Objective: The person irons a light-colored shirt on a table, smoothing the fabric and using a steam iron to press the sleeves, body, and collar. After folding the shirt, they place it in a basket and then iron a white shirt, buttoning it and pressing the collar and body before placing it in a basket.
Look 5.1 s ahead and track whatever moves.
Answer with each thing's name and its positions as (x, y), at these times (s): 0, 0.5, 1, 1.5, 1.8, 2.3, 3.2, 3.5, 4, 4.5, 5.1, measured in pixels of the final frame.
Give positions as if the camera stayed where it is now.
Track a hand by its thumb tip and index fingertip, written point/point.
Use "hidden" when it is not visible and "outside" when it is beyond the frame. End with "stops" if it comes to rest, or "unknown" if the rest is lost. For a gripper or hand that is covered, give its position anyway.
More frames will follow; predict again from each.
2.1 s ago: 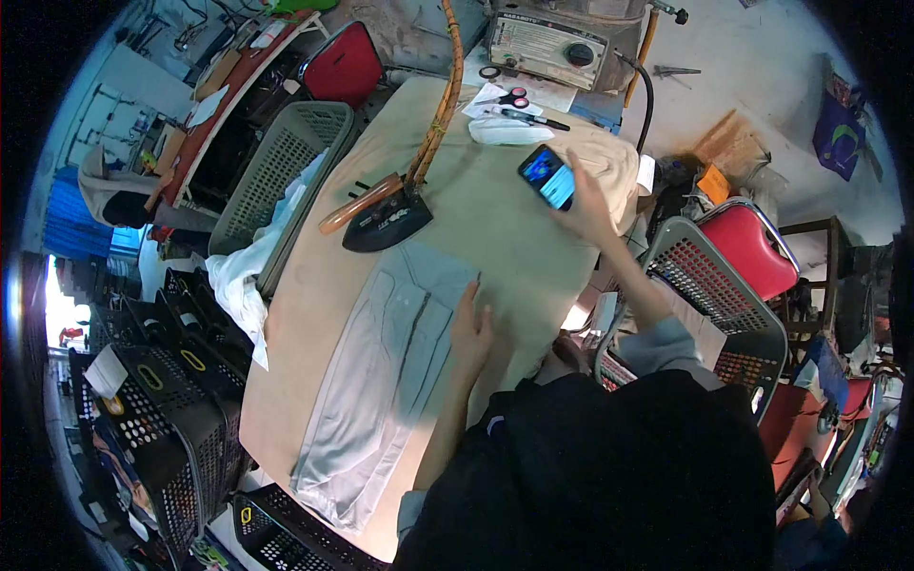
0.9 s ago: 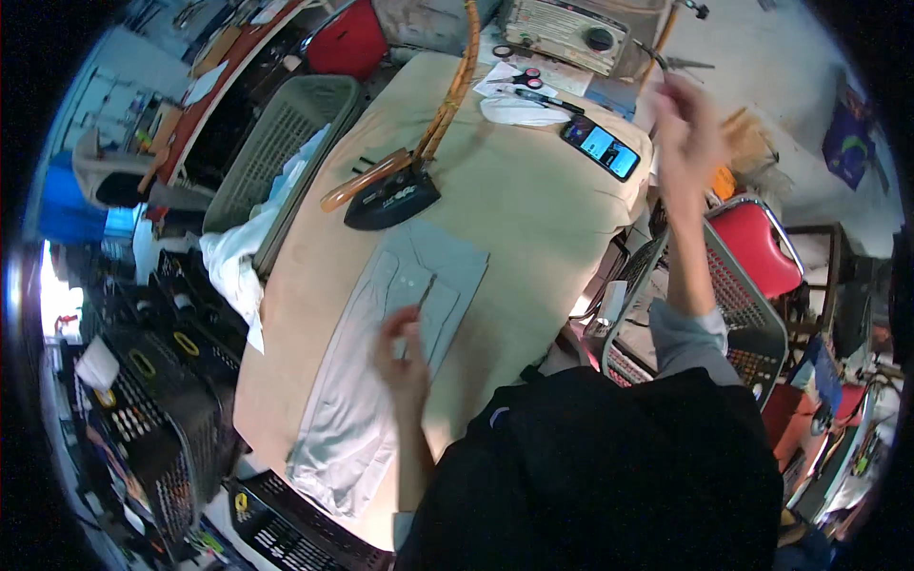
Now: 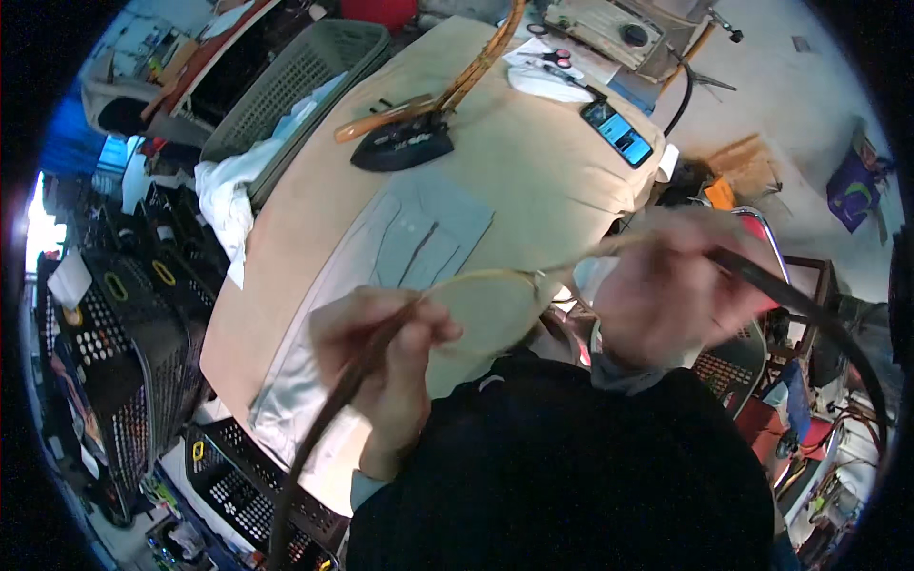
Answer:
thin-framed eyeglasses: (543, 278) (499, 225) (562, 79) hidden hidden hidden hidden hidden hidden hidden hidden
black steam iron with wooden handle: (401, 140) (401, 140) (401, 140) (401, 140) (384, 146) (409, 107) (396, 113) stops
light gray button-up shirt: (366, 283) (366, 283) (366, 283) (366, 283) (366, 283) (366, 283) (335, 353) (334, 361) (333, 363) (333, 364) (335, 356)
left hand: (412, 333)/(370, 296) (452, 241)/(449, 237) (427, 254)/(422, 247) (351, 388)/(343, 383) (300, 458)/(292, 456) (277, 457)/(270, 455) (312, 415)/(295, 398) (283, 382)/(286, 382) (294, 396)/(279, 381) (297, 404)/(283, 384) (273, 382)/(272, 381)
right hand: (711, 277)/(740, 230) (533, 212)/(525, 208) (573, 86)/(573, 83) (497, 174)/(489, 158) (403, 140)/(381, 122) (418, 81)/(398, 70) (350, 376)/(335, 372) (318, 351)/(296, 349) (300, 371)/(291, 371) (303, 354)/(301, 347) (307, 376)/(312, 366)

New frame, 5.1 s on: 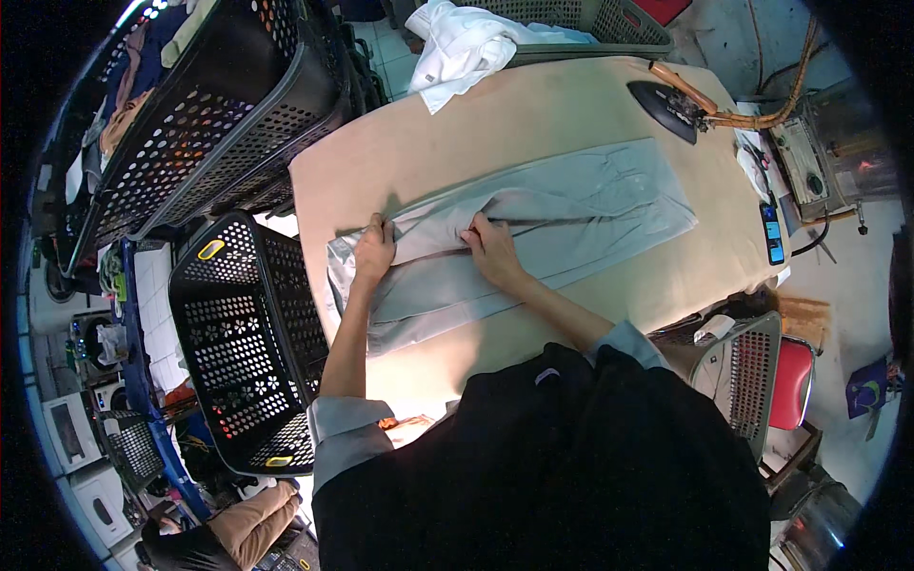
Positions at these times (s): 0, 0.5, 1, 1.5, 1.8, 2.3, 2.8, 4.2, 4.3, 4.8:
light gray button-up shirt: (500, 240) (504, 241) (511, 234) (502, 210) (496, 209) (495, 220) (504, 210) (512, 238) stops
left hand: (390, 222)/(384, 221) (396, 235)/(389, 232) (387, 237)/(380, 234) (381, 187)/(374, 183) (425, 189)/(410, 174) (441, 213)/(408, 187) (441, 227)/(417, 201) (348, 232)/(351, 225) (347, 234)/(351, 228) (353, 230)/(357, 227)
right hand: (460, 237)/(471, 232) (509, 251)/(515, 246) (627, 185)/(644, 172) (609, 76)/(615, 65) (509, 164)/(512, 165) (468, 212)/(465, 210) (515, 191)/(512, 187) (592, 222)/(586, 199) (537, 252)/(516, 236) (504, 225)/(479, 210)

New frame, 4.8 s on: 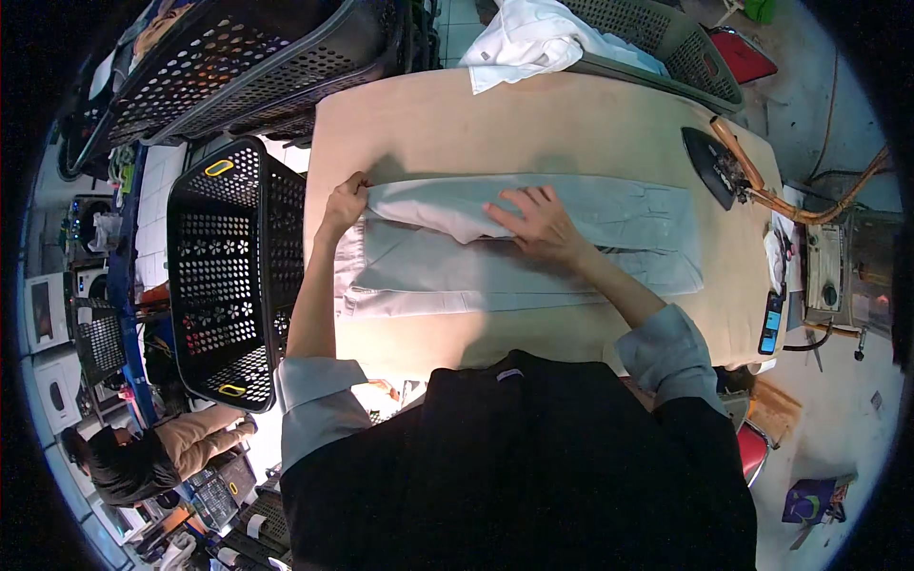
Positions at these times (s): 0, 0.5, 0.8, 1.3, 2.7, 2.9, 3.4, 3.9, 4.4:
black steam iron with wooden handle: (717, 164) (717, 164) (717, 164) (717, 164) (524, 244) (471, 207) (592, 223) (694, 213) (713, 190)
light gray button-up shirt: (514, 246) (514, 241) (539, 240) (550, 241) (511, 259) (511, 259) (511, 259) (542, 239) (533, 241)
left hand: (361, 187)/(366, 184) (365, 214)/(354, 208) (369, 214)/(356, 202) (352, 203)/(328, 216) (340, 215)/(326, 198) (306, 226)/(295, 215) (390, 246)/(389, 248) (424, 246)/(417, 251) (425, 268)/(405, 267)
right hand: (509, 230)/(488, 207) (478, 271)/(464, 235) (500, 267)/(493, 228) (660, 220)/(669, 221) (546, 231)/(539, 215) (485, 183)/(477, 172) (618, 207)/(614, 197) (719, 207)/(722, 193) (733, 175)/(743, 169)

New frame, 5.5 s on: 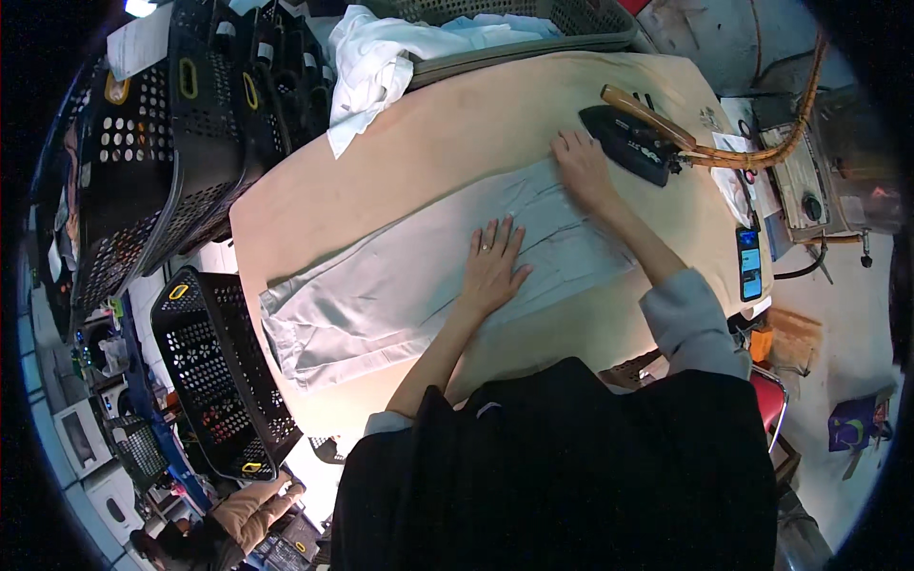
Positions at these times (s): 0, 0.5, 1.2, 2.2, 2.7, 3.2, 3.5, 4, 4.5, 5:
light gray button-up shirt: (446, 271) (446, 271) (422, 277) (427, 277) (437, 270) (426, 276) (433, 269) (439, 273) stops
left hand: (529, 266)/(519, 227) (329, 289)/(305, 270) (277, 280)/(260, 278) (354, 278)/(334, 257) (434, 245)/(409, 220) (473, 278)/(443, 247) (485, 284)/(443, 246) (498, 272)/(486, 236) (521, 251)/(522, 226) (494, 262)/(474, 222)
right hand: (558, 160)/(558, 146) (459, 292)/(450, 282) (403, 317)/(389, 306) (481, 241)/(485, 205) (575, 214)/(598, 193) (594, 218)/(615, 208) (583, 229)/(597, 229) (572, 221)/(586, 218) (581, 222)/(590, 215) (655, 129)/(647, 105)

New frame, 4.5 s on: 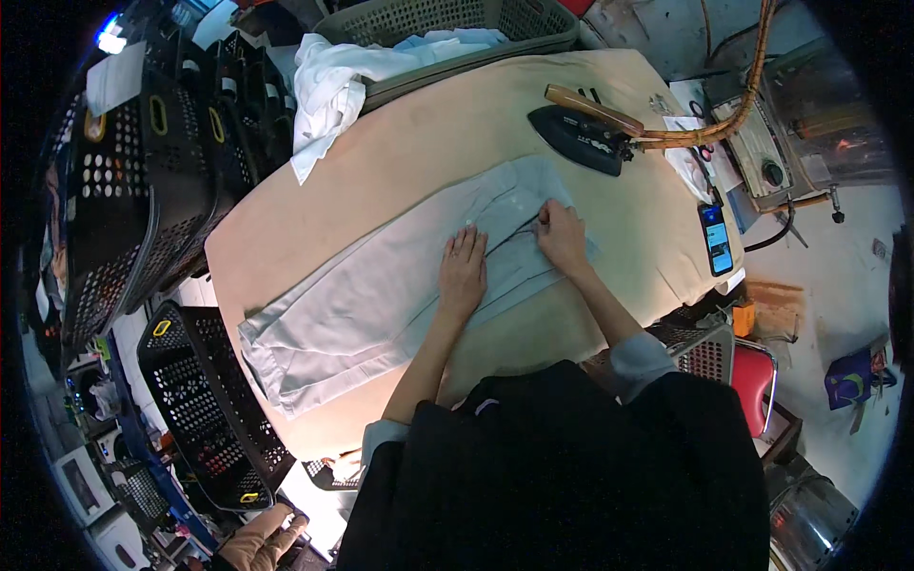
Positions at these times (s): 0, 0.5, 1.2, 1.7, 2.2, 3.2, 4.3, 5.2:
black steam iron with wooden handle: (581, 136) (577, 135) (489, 298) (567, 259) (600, 164) (589, 138) stops
light gray button-up shirt: (414, 278) (411, 283) (411, 283) (411, 283) (411, 283) (378, 302) (368, 309) (386, 295)
left hand: (483, 257)/(481, 232) (458, 270)/(434, 234) (295, 308)/(290, 293) (297, 307)/(291, 291) (368, 272)/(345, 251) (429, 274)/(404, 248) (286, 337)/(304, 308) (290, 299)/(286, 303)
right hand: (538, 221)/(546, 213) (601, 120)/(590, 99) (493, 290)/(490, 280) (594, 246)/(589, 232) (616, 150)/(619, 134) (528, 196)/(526, 173) (452, 239)/(472, 230) (457, 193)/(461, 188)

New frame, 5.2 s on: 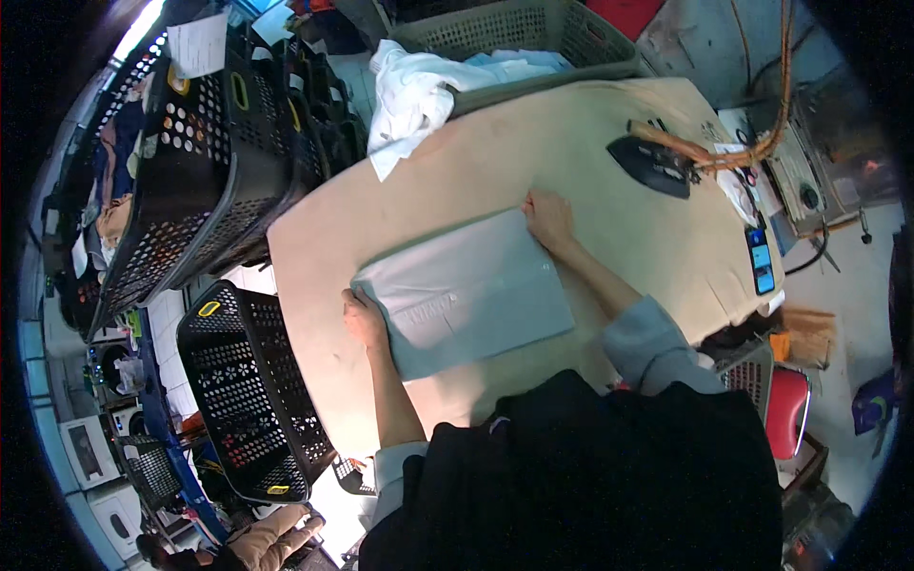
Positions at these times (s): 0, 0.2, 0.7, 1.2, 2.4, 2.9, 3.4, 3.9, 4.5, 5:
black steam iron with wooden handle: (656, 163) (656, 163) (638, 172) (445, 339) (411, 285) (453, 251) (602, 207) (610, 205) stops
light gray button-up shirt: (464, 294) (455, 299) (455, 299) (455, 299) (455, 299) (455, 299) (455, 299) (462, 294) (460, 268) (483, 267)
left hand: (359, 290)/(354, 294) (357, 308)/(344, 311) (395, 368)/(389, 379) (363, 378)/(367, 379) (372, 380)/(377, 382) (337, 380)/(336, 379) (413, 315)/(389, 292) (375, 317)/(388, 303) (354, 253)/(384, 237) (381, 256)/(373, 255)
right hand: (536, 205)/(539, 202) (621, 163)/(630, 142) (654, 156)/(642, 135) (444, 341)/(448, 334) (411, 258)/(402, 256) (460, 224)/(448, 219) (615, 183)/(613, 161) (527, 256)/(529, 251) (550, 346)/(533, 339) (563, 294)/(566, 258)

